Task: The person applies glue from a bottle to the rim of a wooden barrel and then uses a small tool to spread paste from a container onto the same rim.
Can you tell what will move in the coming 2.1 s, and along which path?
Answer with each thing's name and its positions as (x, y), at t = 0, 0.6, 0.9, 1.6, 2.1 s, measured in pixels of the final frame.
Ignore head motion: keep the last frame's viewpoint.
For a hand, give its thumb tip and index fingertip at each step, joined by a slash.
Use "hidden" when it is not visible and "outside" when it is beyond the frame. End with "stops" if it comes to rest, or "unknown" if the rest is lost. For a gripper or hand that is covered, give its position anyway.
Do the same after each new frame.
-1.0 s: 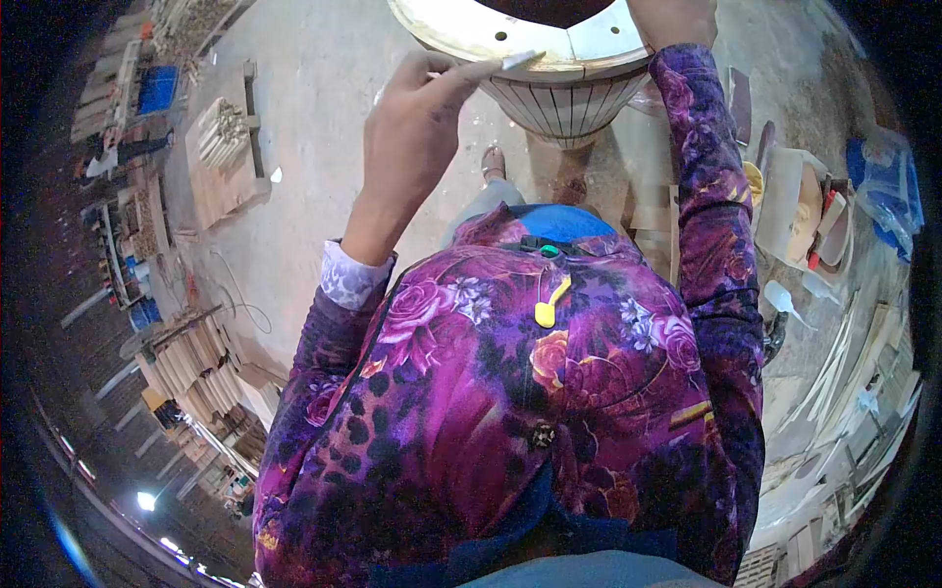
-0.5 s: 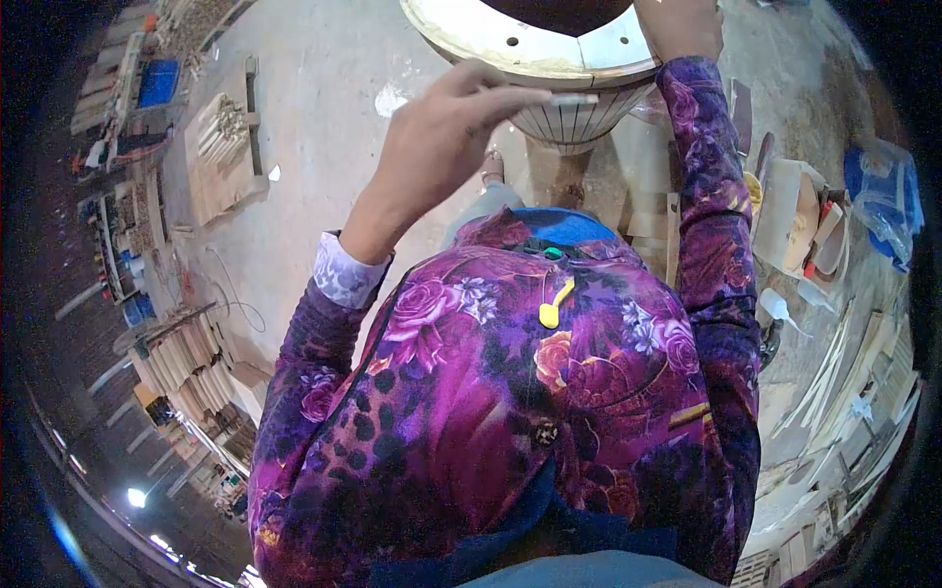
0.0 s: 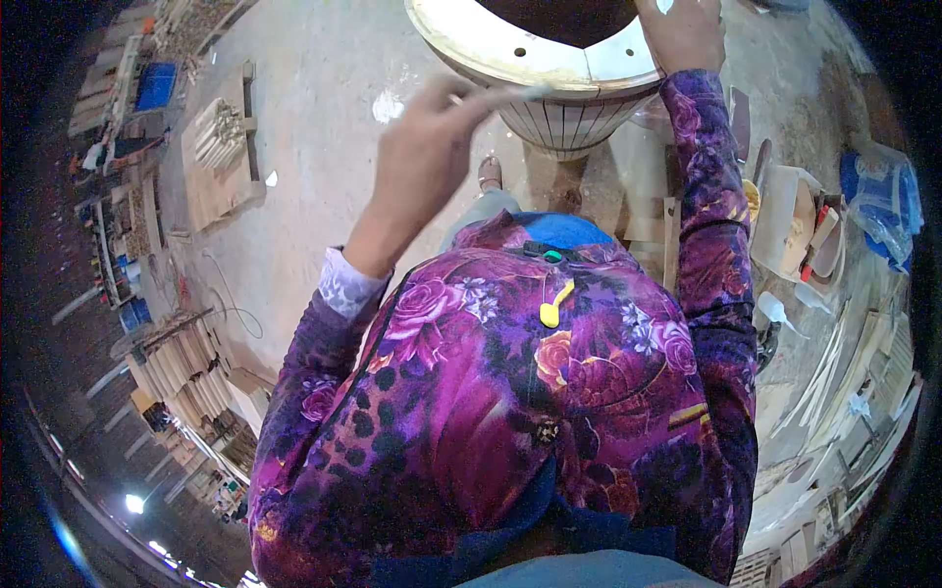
wooden barrel with white rim: (551, 47) (552, 24) (569, 20) (588, 52) (567, 39)
small narrow spreading tool: (524, 94) (432, 35) (379, 13) outside outside
left hand: (470, 114)/(507, 92) (411, 72)/(434, 48) (387, 23)/(405, 12) outside outside
right hand: outside outside outside (682, 69)/(748, 45) (714, 131)/(752, 121)

